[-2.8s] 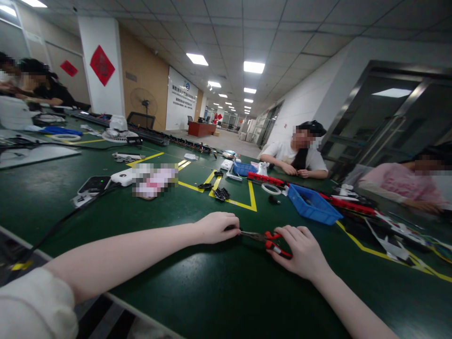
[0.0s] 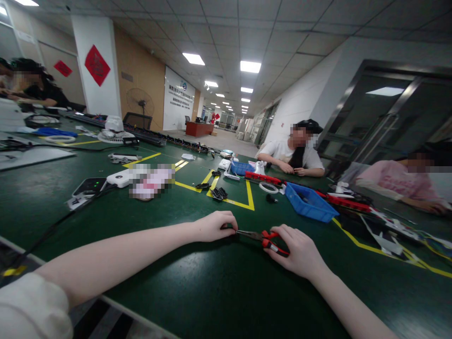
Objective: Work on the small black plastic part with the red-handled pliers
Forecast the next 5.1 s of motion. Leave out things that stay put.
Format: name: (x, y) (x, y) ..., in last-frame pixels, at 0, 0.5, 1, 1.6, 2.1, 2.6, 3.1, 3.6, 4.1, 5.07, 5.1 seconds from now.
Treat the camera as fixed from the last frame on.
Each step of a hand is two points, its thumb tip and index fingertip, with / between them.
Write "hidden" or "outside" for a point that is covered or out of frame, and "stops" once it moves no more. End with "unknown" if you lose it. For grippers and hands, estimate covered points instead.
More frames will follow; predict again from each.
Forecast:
left hand: (234, 233)/(235, 233) (235, 226)/(237, 228) (234, 225)/(236, 225) (235, 226)/(241, 220) (235, 226)/(242, 221) (235, 227)/(242, 223) (234, 227)/(240, 221) (237, 226)/(242, 222) (235, 238)/(241, 224) (231, 238)/(241, 231) (231, 238)/(242, 231)

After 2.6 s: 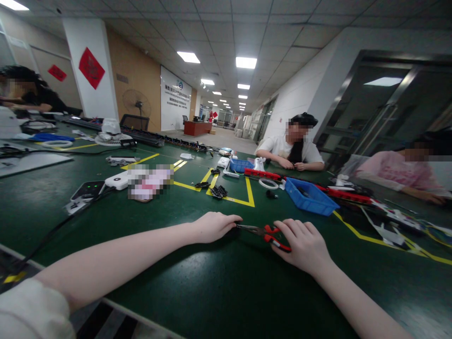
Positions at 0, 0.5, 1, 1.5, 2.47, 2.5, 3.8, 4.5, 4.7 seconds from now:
left hand: (236, 224)/(242, 220) (235, 224)/(240, 219) (238, 223)/(242, 219) (236, 235)/(241, 221) stops

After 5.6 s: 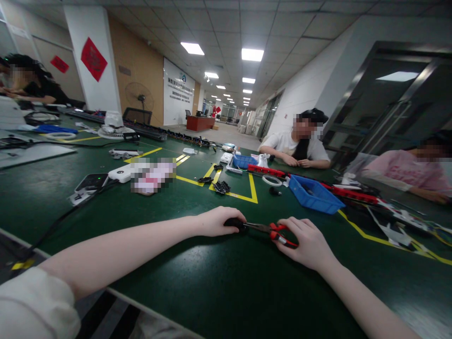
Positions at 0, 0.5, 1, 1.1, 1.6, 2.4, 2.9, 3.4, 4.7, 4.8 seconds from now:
left hand: (238, 232)/(247, 224) (237, 231)/(247, 224) (241, 233)/(246, 220) (242, 232)/(245, 221) (240, 226)/(239, 217) (241, 228)/(239, 219) (243, 228)/(241, 219) (244, 229)/(244, 220) (244, 234)/(244, 225) (243, 235)/(244, 226)
right hand: (278, 238)/(277, 225) (279, 238)/(278, 224) (277, 238)/(278, 224) (276, 238)/(277, 225) (268, 237)/(272, 229) (270, 237)/(273, 224) (276, 236)/(273, 220) (278, 236)/(273, 220) stops

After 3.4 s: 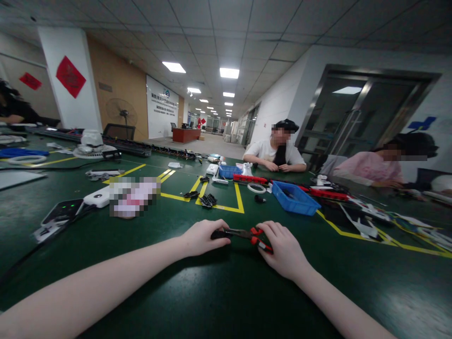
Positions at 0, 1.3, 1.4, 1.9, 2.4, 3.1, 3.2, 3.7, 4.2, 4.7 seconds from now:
left hand: (230, 242)/(230, 233) (230, 247)/(230, 238) (229, 249)/(230, 238) (228, 253)/(230, 240) (229, 253)/(229, 241) (229, 250)/(228, 241) (229, 251)/(228, 241) stops
right hand: (263, 244)/(257, 229) (266, 245)/(260, 230) (266, 245)/(260, 231) (263, 247)/(258, 233) (263, 250)/(258, 236) (263, 253)/(258, 239) stops

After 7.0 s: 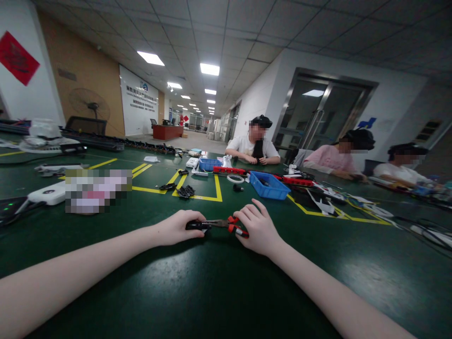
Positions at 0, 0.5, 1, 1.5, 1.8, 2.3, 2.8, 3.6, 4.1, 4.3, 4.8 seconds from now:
left hand: (203, 235)/(206, 227) (203, 232)/(206, 223) (204, 233)/(206, 225) (205, 233)/(205, 226) (205, 238)/(204, 226) (204, 234)/(206, 220) (205, 229)/(201, 225) (206, 231)/(195, 228) (202, 233)/(200, 223) (203, 232)/(206, 217) (203, 232)/(204, 221)

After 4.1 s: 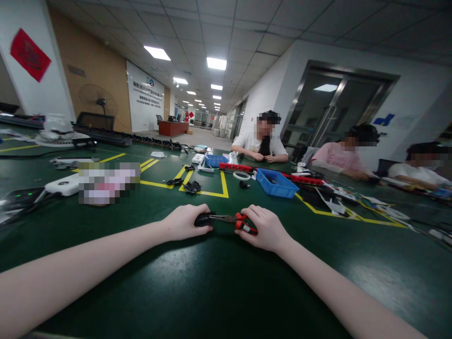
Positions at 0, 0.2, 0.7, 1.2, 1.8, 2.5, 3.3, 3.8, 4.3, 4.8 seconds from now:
red-handled pliers: (237, 221) (238, 220) (238, 220) (238, 219) (238, 219) (237, 220) (242, 214) stops
small black plastic part: (203, 219) (204, 219) (204, 218) (203, 217) (203, 217) (203, 217) (205, 223) (206, 222) (205, 226) (213, 224)
left hand: (210, 228)/(207, 219) (211, 228)/(213, 212) (211, 228)/(211, 217) (213, 228)/(211, 217) (212, 228)/(213, 216) (213, 227)/(213, 217) (212, 235)/(214, 223) (211, 226)/(210, 226) (201, 225)/(199, 227) (218, 224)/(217, 227)
right hand: (237, 230)/(241, 216) (239, 228)/(241, 216) (242, 227)/(241, 215) (238, 227)/(241, 213) (239, 227)/(240, 214) (236, 229)/(238, 219) (243, 221)/(247, 209) (240, 223)/(243, 214) (241, 223)/(242, 214) (226, 228)/(219, 225)

